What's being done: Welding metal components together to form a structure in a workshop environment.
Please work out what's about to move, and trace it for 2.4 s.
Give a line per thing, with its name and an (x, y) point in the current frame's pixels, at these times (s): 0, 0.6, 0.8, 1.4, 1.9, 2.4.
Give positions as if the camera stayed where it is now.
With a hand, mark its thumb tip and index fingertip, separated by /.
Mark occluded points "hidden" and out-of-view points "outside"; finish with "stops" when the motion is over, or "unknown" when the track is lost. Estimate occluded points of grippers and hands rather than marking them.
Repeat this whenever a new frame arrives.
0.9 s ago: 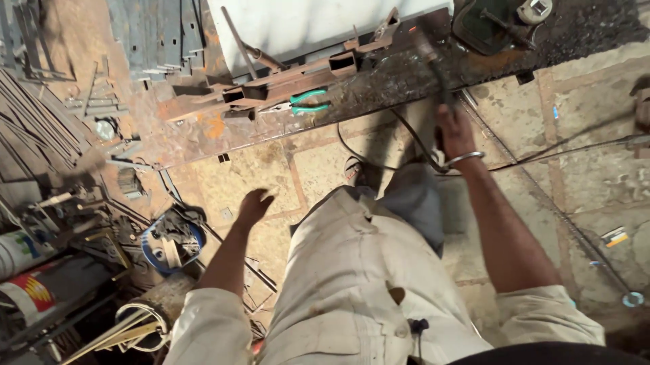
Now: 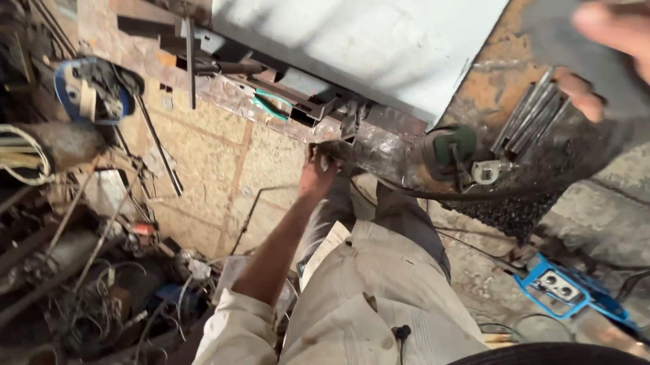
MIG welding torch with dark handle: (579, 53) (440, 77) (439, 80) (443, 82) (443, 83) (450, 83)
left hand: (338, 160)/(317, 144) (351, 169)/(328, 151) (343, 164)/(328, 152) (377, 151)/(355, 131) (381, 147)/(360, 129) (386, 147)/(366, 131)
right hand: (594, 16)/(576, 52) (437, 81)/(469, 99) (438, 83)/(470, 101) (441, 84)/(463, 100) (442, 84)/(474, 103) (448, 82)/(464, 103)

